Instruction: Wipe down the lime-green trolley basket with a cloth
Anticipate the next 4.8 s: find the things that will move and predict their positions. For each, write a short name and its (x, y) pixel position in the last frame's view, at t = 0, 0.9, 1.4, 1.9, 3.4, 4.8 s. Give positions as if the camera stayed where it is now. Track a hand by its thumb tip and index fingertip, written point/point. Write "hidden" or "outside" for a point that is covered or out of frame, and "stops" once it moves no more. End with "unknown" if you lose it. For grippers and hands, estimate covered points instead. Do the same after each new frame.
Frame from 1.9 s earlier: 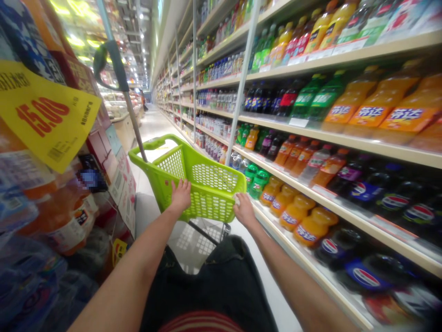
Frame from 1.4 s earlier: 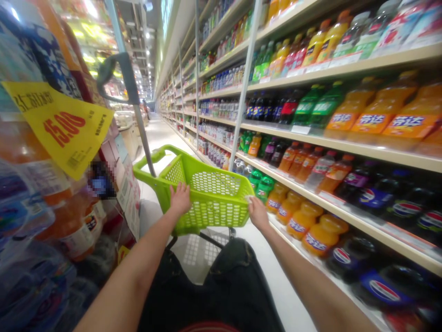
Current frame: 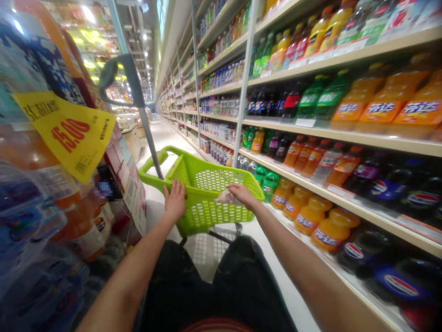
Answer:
small white cloth: (225, 196) (218, 192) (215, 194) (208, 194) (237, 195) (209, 191)
left hand: (182, 200)/(184, 184) (185, 201)/(185, 185) (184, 200)/(185, 186) (183, 201)/(185, 186) (181, 200)/(184, 184) (206, 192)/(207, 191)
right hand: (231, 189)/(227, 189) (221, 189)/(221, 186) (217, 193)/(214, 184) (211, 197)/(206, 189) (238, 198)/(235, 191) (224, 198)/(223, 189)

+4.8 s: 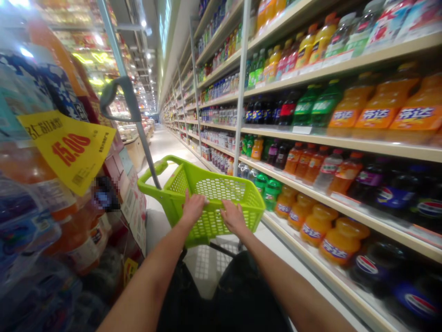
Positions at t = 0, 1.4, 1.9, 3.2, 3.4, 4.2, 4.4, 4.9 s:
small white cloth: (206, 201) (177, 189) (186, 193) (209, 203) (203, 202) (230, 202) (258, 206) (200, 199)
left hand: (203, 202)/(204, 200) (173, 193)/(177, 186) (181, 198)/(187, 190) (181, 210)/(182, 193) (182, 210)/(182, 192) (182, 210)/(183, 192) (182, 209)/(183, 191) (193, 203)/(191, 189)
right hand: (222, 208)/(221, 199) (223, 212)/(222, 202) (226, 214)/(223, 202) (211, 206)/(207, 198) (204, 205)/(202, 194) (234, 209)/(227, 198) (260, 211)/(255, 200) (204, 205)/(199, 192)

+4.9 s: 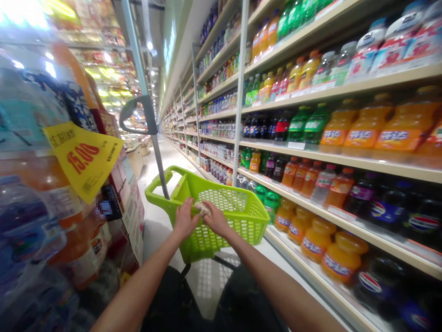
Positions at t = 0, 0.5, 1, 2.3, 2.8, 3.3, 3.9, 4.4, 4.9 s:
lime-green shopping trolley: (209, 210) (209, 216) (207, 219) (211, 210) (211, 203) (212, 199) (211, 206) stops
small white cloth: (202, 209) (179, 200) (166, 168) (182, 199) (175, 214) (182, 208) (179, 215) (183, 200) (194, 198)
left hand: (196, 213)/(194, 199) (180, 198)/(178, 200) (166, 195)/(169, 193) (163, 214)/(164, 193) (175, 203)/(167, 189) (175, 202)/(164, 188) (166, 213)/(166, 194) (168, 218)/(168, 199) (179, 222)/(183, 205)
right hand: (207, 215)/(201, 202) (183, 205)/(180, 193) (171, 172)/(162, 164) (179, 202)/(171, 199) (176, 219)/(170, 213) (181, 224)/(177, 218) (178, 229)/(173, 225) (180, 214)/(174, 209) (191, 211)/(185, 205)

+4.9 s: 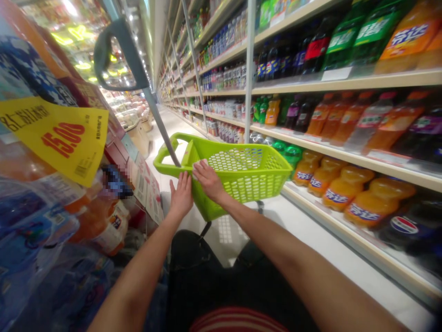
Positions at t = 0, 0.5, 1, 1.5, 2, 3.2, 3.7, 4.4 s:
small white cloth: (200, 166) (214, 181) (228, 186) (237, 178) (249, 171) (282, 168) (271, 162) (239, 171)
left hand: (188, 193)/(190, 176) (198, 192)/(201, 176) (212, 195)/(216, 180) (224, 192)/(229, 177) (236, 190)/(242, 175) (259, 189)/(266, 176) (249, 190)/(255, 175) (226, 193)/(231, 177)
right hand: (199, 181)/(192, 175) (213, 191)/(205, 186) (229, 196)/(220, 192) (239, 192)/(230, 187) (250, 183)/(241, 177) (283, 176)/(276, 168) (272, 174)/(265, 166) (242, 181)/(233, 175)

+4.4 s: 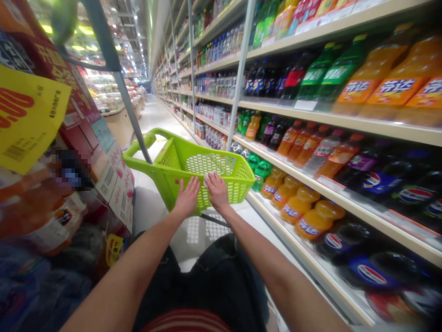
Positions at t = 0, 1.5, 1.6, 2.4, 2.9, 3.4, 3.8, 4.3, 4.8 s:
lime-green shopping trolley: (192, 172) (188, 178) (187, 178) (188, 179) (188, 179) (190, 180) (187, 180) (193, 182) (192, 183)
small white cloth: (209, 178) (185, 193) (174, 188) (145, 174) (153, 173) (181, 170) (158, 169) (159, 172) (175, 174)
left hand: (193, 198)/(200, 183) (164, 205)/(170, 190) (160, 204)/(166, 188) (143, 207)/(145, 188) (141, 200)/(142, 180) (140, 182)/(143, 164) (142, 187)/(144, 167) (144, 190)/(145, 171) (145, 192)/(147, 172)
right hand: (210, 188)/(203, 181) (182, 201)/(175, 197) (175, 197)/(169, 191) (148, 186)/(140, 180) (156, 184)/(148, 178) (182, 175)/(178, 168) (159, 175)/(154, 168) (162, 179)/(156, 169) (177, 180)/(172, 170)

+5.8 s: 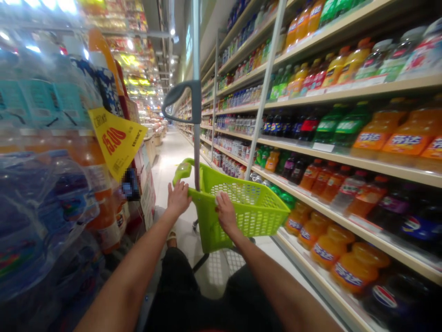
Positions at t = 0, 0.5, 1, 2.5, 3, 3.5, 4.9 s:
lime-green shopping trolley: (229, 203) (227, 201) (221, 204) (202, 196) (195, 199) (194, 197) (208, 196)
small white cloth: (218, 198) (222, 194) (209, 152) (224, 189) (212, 190) (216, 188) (239, 183)
left hand: (191, 194)/(189, 185) (195, 195)/(194, 192) (201, 200)/(199, 186) (213, 199)/(202, 184) (208, 201)/(202, 185) (199, 194)/(194, 180) (207, 194)/(201, 177)
right hand: (220, 205)/(215, 196) (223, 195)/(218, 188) (212, 165)/(202, 160) (228, 193)/(221, 185) (215, 190)/(209, 184) (218, 189)/(214, 184) (242, 184)/(237, 178)

